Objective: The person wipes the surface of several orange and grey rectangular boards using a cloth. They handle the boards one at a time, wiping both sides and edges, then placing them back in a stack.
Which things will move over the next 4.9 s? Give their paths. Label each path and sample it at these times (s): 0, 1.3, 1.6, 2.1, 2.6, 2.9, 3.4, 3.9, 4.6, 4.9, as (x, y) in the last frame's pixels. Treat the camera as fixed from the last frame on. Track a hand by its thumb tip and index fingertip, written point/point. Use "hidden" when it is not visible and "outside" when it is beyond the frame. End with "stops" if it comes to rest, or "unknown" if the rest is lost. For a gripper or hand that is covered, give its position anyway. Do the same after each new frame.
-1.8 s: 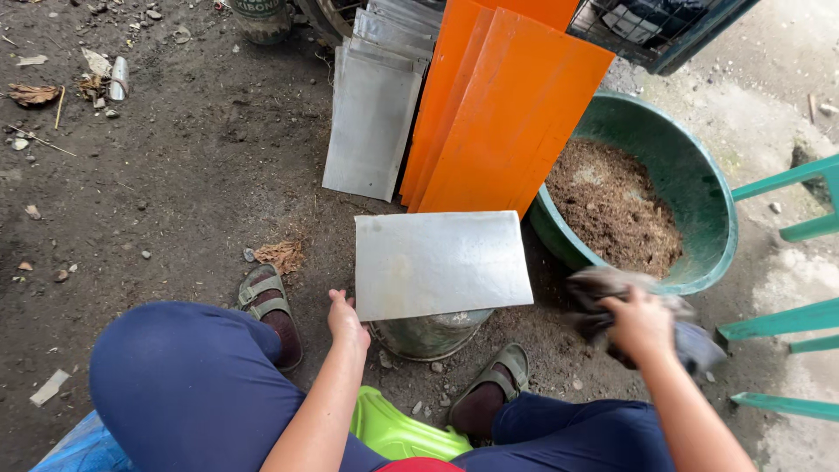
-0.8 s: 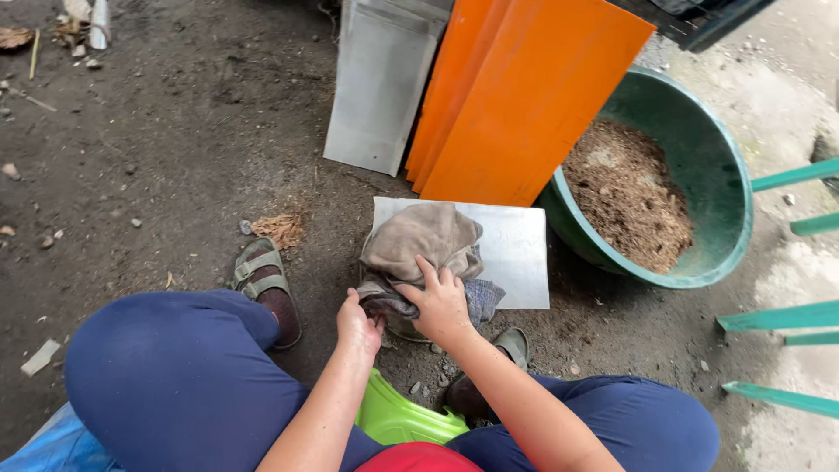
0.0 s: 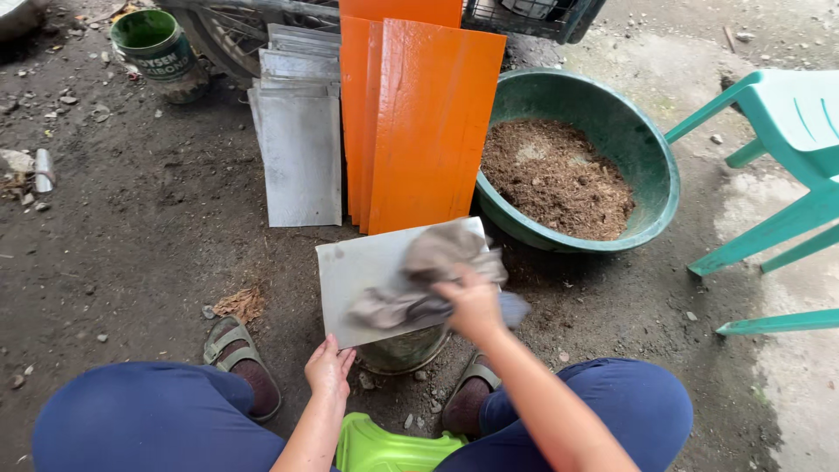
grey rectangular board: (404, 279) (384, 280) (385, 283) (388, 284) (420, 307) (414, 304) (385, 264) (433, 188) (405, 215) (423, 166)
grey-brown cloth: (439, 278) (561, 261) (561, 264) (492, 245) (376, 300) (509, 244) (585, 262) (574, 251) stops
left hand: (330, 328)/(337, 329) (355, 347)/(369, 333) (345, 365)/(353, 341) (382, 350)/(376, 346) (371, 368)/(370, 361) (368, 357)/(368, 355) (325, 274)/(318, 268) (423, 157)/(425, 147) (410, 177)/(411, 168) (414, 137)/(411, 124)
right hand: (455, 313)/(438, 286) (569, 250)/(576, 236) (569, 251)/(575, 236) (498, 253)/(499, 224) (392, 328)/(372, 304) (517, 247)/(520, 225) (591, 240)/(593, 230) (580, 239)/(583, 224) stops

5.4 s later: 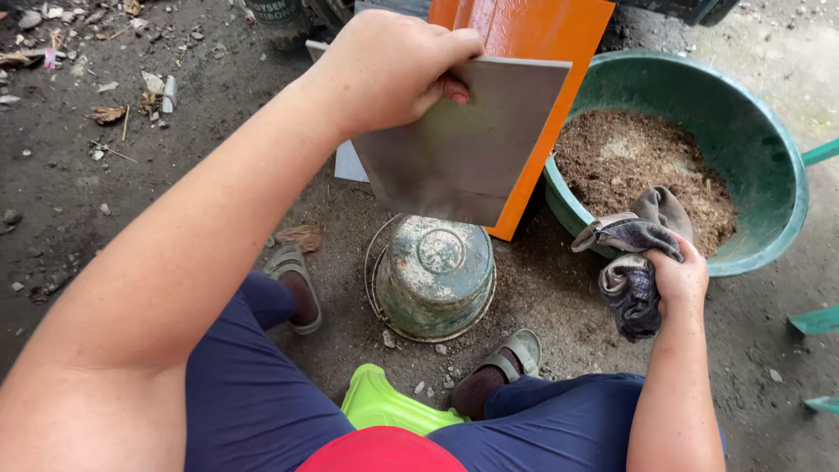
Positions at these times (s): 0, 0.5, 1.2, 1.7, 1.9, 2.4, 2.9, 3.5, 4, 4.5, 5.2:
grey rectangular board: (450, 139) (437, 179) (470, 193) (497, 192) (486, 219) (465, 244) (477, 245) (466, 243) (527, 221) (517, 228) (493, 229)
grey-brown cloth: (638, 258) (602, 242) (488, 259) (640, 203) (639, 216) (581, 222) (616, 234) (567, 286) (789, 212) (679, 168) (592, 187)
left hand: (462, 95)/(458, 72) (454, 143)/(446, 118) (482, 163)/(476, 150) (446, 169)/(440, 147) (431, 189)/(430, 152) (443, 230)/(449, 206) (434, 225)/(435, 211) (420, 227)/(422, 214) (440, 240)/(434, 229) (525, 207)/(521, 120) (535, 192)/(512, 173)
right hand: (646, 251)/(656, 229) (615, 234)/(624, 210) (484, 247)/(496, 217) (588, 227)/(589, 193) (559, 236)/(564, 207) (524, 239)/(521, 216) (601, 232)/(618, 202) (547, 270)/(568, 245) (690, 222)/(683, 180) (581, 171)/(581, 152) (589, 208)/(612, 175)

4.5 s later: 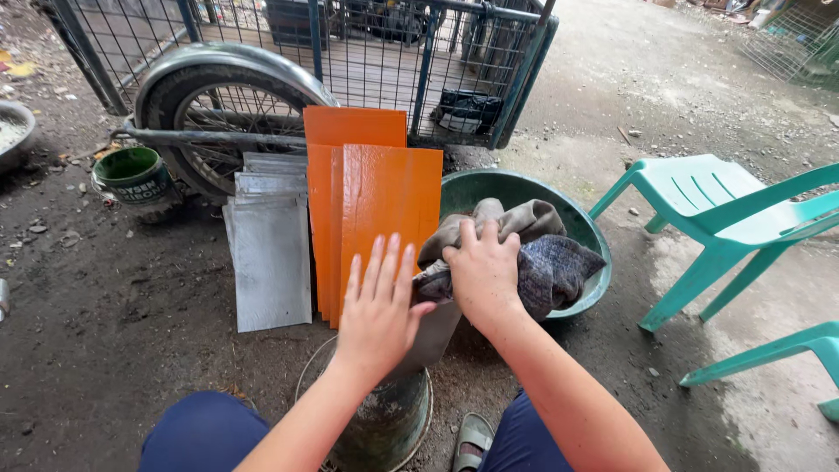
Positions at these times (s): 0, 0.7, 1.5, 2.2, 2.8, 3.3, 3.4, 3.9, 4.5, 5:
grey rectangular board: (426, 328) (408, 334) (424, 320) (291, 280) (224, 314) (264, 295) stops
grey-brown cloth: (515, 256) (469, 280) (458, 353) (441, 362) (389, 372) (389, 378) (390, 377) (385, 371) stops
left hand: (431, 308)/(408, 249) (433, 295)/(411, 286) (440, 300)/(418, 291) (275, 249)/(245, 234) (222, 282)/(219, 277) (274, 258)/(273, 221) (301, 267)/(299, 232) (371, 351)/(358, 321) (375, 332)/(420, 325) (430, 367)/(425, 306)
right hand: (459, 271)/(454, 258) (473, 295)/(479, 267) (441, 343)/(454, 310) (426, 359)/(434, 338) (382, 423)/(363, 399) (383, 438)/(364, 415) (382, 436)/(363, 413) (389, 438)/(365, 388) (399, 363)/(390, 327) (419, 289)/(369, 300)

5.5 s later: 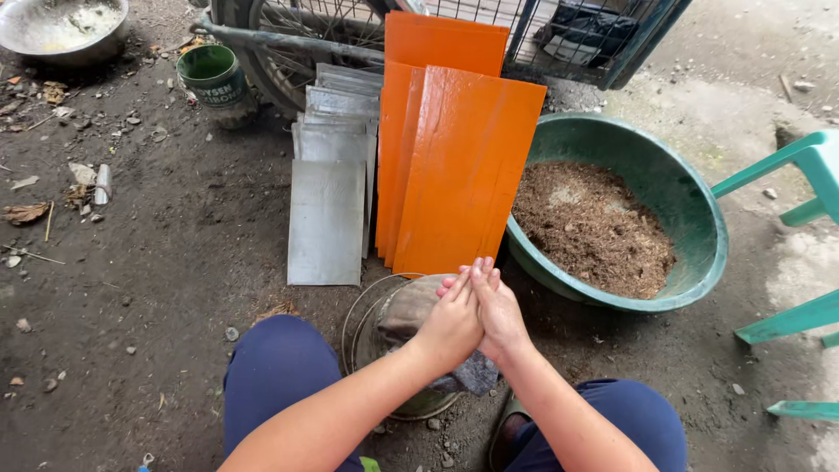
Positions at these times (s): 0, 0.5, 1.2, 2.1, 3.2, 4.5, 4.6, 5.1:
orange rectangular board: (468, 177) (468, 177) (468, 177) (468, 177) (460, 163) (443, 68) (476, 88) (412, 271)
left hand: (482, 317)/(492, 269) (477, 354)/(493, 303) (483, 336)/(498, 297) (380, 243)/(377, 214) (385, 273)/(374, 248) (372, 205)/(359, 212) (365, 196)/(372, 203) (230, 263)/(266, 228)
right hand: (478, 269)/(462, 270) (584, 238)/(565, 246) (484, 264)/(452, 260) (479, 293)/(488, 264) (495, 119)/(531, 87) (566, 117)/(595, 78) (607, 134)/(640, 100) (634, 243)/(635, 251)

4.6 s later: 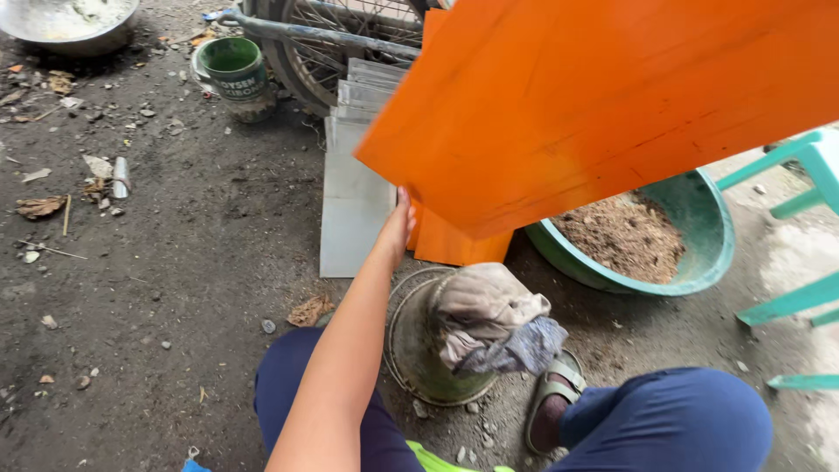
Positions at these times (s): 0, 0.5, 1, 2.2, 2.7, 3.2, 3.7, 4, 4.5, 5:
grey-brown cloth: (496, 321) (496, 321) (496, 321) (596, 274) (507, 333) (549, 282) (498, 318) (641, 338) (612, 311) (428, 340)
orange rectangular board: (590, 85) (492, 256) (317, 274) (469, 340) (488, 363) (482, 353) (476, 351) (492, 345) (479, 336) (490, 314)
left hand: (404, 189)/(403, 197) (314, 252)/(337, 219) (234, 305)/(241, 276) (344, 330)/(350, 306) (348, 342)/(354, 334) (341, 351)/(346, 348) (335, 344)/(334, 339) (343, 328)/(345, 325) (327, 354)/(330, 366) (337, 339)/(347, 340)
right hand: (669, 131)/(700, 100) (662, 234)/(659, 242) (516, 305)/(523, 290) (571, 276)/(594, 237) (473, 356)/(468, 326) (511, 289)/(529, 264) (461, 350)/(460, 314) (623, 336)/(661, 328) (598, 305)/(631, 296) (389, 391)/(392, 339)

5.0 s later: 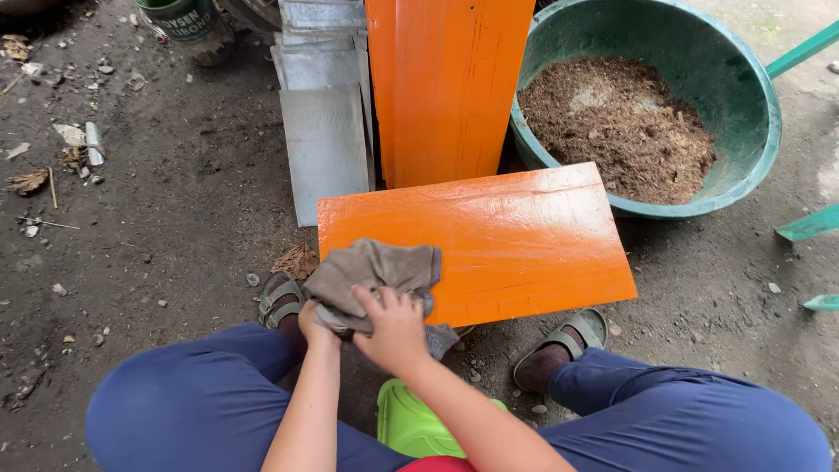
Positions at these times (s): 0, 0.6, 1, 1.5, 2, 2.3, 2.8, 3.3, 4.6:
grey-brown cloth: (380, 288) (635, 268) (493, 256) (382, 195) (387, 223) (492, 193) (636, 241) (639, 256) (642, 260)
orange rectangular board: (475, 249) (460, 254) (475, 245) (488, 252) (475, 255) (471, 261) (474, 268) (474, 266) (470, 257)
left hand: (319, 287)/(328, 287) (320, 279)/(332, 291) (313, 325)/(333, 310) (342, 337)/(348, 327) (339, 292)/(320, 283) (331, 294)/(318, 287) (326, 285)/(317, 280) (329, 275)/(328, 288) (332, 238)/(335, 248)
right hand: (362, 336)/(359, 286) (629, 263)/(680, 247) (483, 296)/(478, 252) (383, 215)/(362, 183) (381, 249)/(366, 204) (490, 204)/(497, 160) (638, 223)/(669, 209) (644, 232)/(676, 225) (648, 254)/(653, 234)

